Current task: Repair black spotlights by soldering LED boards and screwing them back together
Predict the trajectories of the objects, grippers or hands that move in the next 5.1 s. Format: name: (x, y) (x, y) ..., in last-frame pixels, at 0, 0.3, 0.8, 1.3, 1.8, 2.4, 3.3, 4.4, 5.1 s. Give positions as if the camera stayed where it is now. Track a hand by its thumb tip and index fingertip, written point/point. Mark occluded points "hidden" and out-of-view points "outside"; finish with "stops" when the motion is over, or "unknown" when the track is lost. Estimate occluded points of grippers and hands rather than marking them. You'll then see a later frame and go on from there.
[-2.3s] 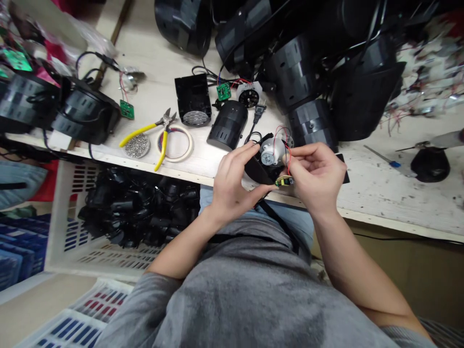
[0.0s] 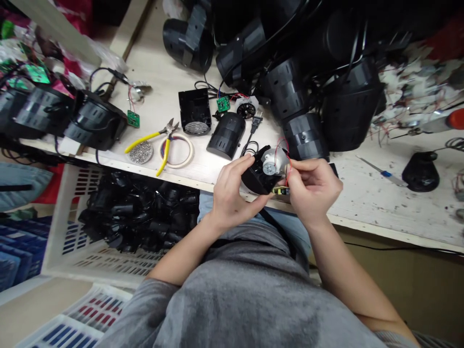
left hand: (272, 191)/(257, 160) (275, 194)/(260, 161) (278, 196)/(261, 161) (280, 198)/(261, 160) (281, 195)/(263, 162) (281, 193)/(253, 168) (256, 160)/(255, 163) (251, 186)/(252, 185) (255, 185)/(253, 187)
right hand: (287, 166)/(286, 166) (284, 167)/(284, 166) (283, 168)/(282, 168) (283, 168)/(281, 169) (283, 170)/(280, 172) (284, 171)/(273, 164) (273, 170)/(268, 176) (272, 192)/(290, 174) (271, 181)/(258, 182)

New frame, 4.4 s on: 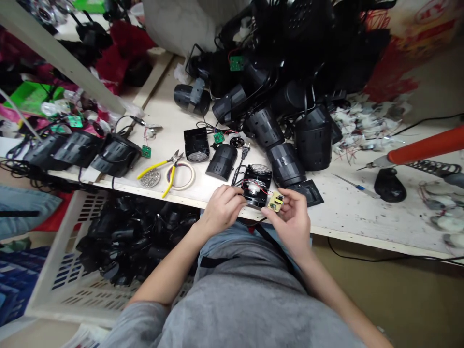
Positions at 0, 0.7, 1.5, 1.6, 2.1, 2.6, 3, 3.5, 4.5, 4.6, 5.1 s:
black spotlight body with wiring and cord: (256, 187) (257, 183) (258, 183) (258, 184) (262, 184) (254, 180) (250, 178) (221, 183) (247, 185) stops
left hand: (246, 203)/(247, 202) (249, 202)/(247, 204) (253, 205)/(255, 200) (254, 206)/(255, 200) (257, 206)/(259, 201) (254, 201)/(254, 198) (256, 200)/(255, 197) (232, 207)/(228, 202) (253, 208)/(252, 203) stops
right hand: (263, 207)/(278, 191) (261, 198)/(251, 199) (268, 205)/(270, 196) (265, 213)/(275, 202) (281, 206)/(278, 198) (271, 195)/(263, 191) (263, 200)/(264, 191) (252, 207)/(251, 211) (272, 202)/(266, 197) (271, 201)/(265, 198) (270, 201)/(267, 201)

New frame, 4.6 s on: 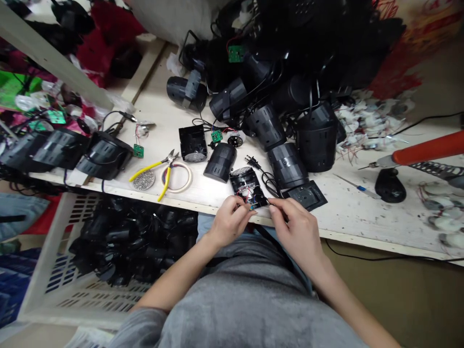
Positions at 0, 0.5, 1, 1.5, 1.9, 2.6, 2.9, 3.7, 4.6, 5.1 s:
left hand: (254, 212)/(252, 208) (254, 212)/(253, 208) (254, 212)/(251, 211) (254, 211)/(251, 211) (254, 211)/(251, 211) (252, 209)/(246, 209) (252, 209)/(246, 208) (247, 206)/(247, 202) (247, 206)/(252, 198) (249, 207)/(251, 198)
right hand: (272, 205)/(266, 201) (271, 205)/(268, 204) (267, 205)/(265, 204) (269, 206)/(262, 202) (263, 207)/(258, 204) (265, 212)/(256, 202) (265, 213)/(254, 204) (265, 191)/(250, 179) (258, 198)/(253, 198) (259, 193)/(254, 194)

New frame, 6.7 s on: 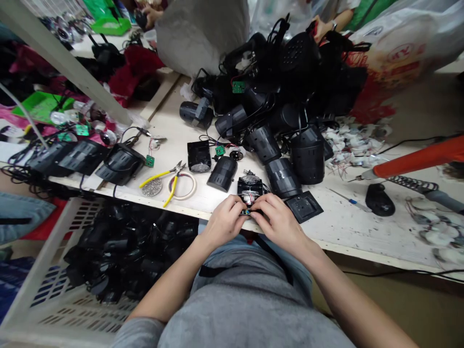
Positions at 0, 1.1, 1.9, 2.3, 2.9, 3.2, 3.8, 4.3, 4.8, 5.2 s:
black spotlight body with wiring and cord: (249, 192) (246, 201) (246, 201) (250, 205) (249, 203) (249, 202) (251, 202) (246, 198) (245, 201) (239, 195)
black curved spotlight cover: (223, 173) (220, 175) (245, 166) (254, 194) (251, 196) (251, 196) (251, 197) (246, 194) (246, 197) (240, 191)
left hand: (246, 213)/(247, 210) (224, 187)/(210, 176) (253, 200)/(230, 186) (250, 221)/(229, 183) (246, 216)/(235, 184) (247, 216)/(236, 184) (261, 204)/(240, 172) (253, 202)/(225, 169) (249, 201)/(240, 184) (237, 185)/(236, 181)
right hand: (254, 210)/(251, 212) (266, 206)/(263, 207) (241, 198)/(254, 135) (254, 214)/(250, 173) (251, 219)/(245, 178) (251, 219)/(245, 179) (252, 226)/(245, 182) (249, 216)/(253, 202) (240, 221)/(247, 189) (240, 217)/(249, 186)

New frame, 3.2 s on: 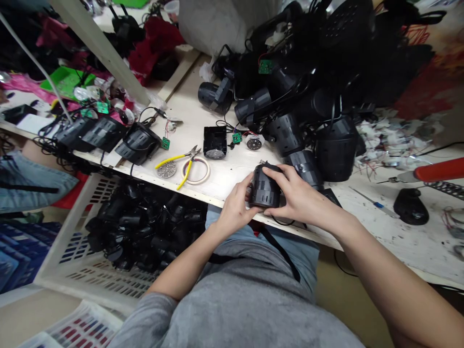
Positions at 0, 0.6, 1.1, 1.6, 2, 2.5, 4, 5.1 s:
black spotlight body with wiring and cord: (264, 193) (266, 193) (263, 188) (262, 190) (257, 183) (256, 179) (269, 181) (243, 173)
black curved spotlight cover: (267, 187) (268, 188) (265, 184) (266, 187) (261, 180) (259, 176) (274, 175) (245, 169)
left hand: (260, 207)/(252, 174) (277, 196)/(256, 161) (270, 192)/(242, 156) (267, 191)/(258, 173) (256, 173)/(254, 169) (247, 157)/(252, 162) (271, 182)/(265, 162) (250, 165)/(240, 160)
right hand: (264, 210)/(262, 168) (264, 218)/(262, 172) (264, 207)/(268, 193) (254, 210)/(265, 179) (255, 207)/(268, 176) (272, 189)/(265, 199) (266, 202)/(291, 170) (288, 183)/(282, 180)

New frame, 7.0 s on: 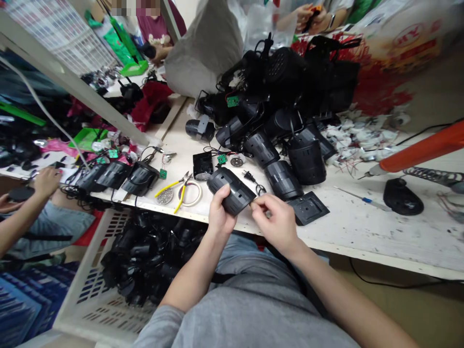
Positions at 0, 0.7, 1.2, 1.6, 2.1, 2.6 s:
black spotlight body with wiring and cord: (231, 192) (248, 224) (232, 190) (162, 179) (102, 170) (117, 170)
black curved spotlight cover: (231, 189) (253, 214) (232, 187) (161, 177) (101, 168) (116, 168)
left hand: (228, 184)/(229, 180) (282, 232)/(236, 199) (247, 198)/(222, 178) unknown
right hand: (251, 204)/(254, 212) (278, 181)/(250, 195) (258, 190)/(254, 192) (255, 210)/(261, 213) (241, 221)/(250, 225) (239, 220)/(248, 224)

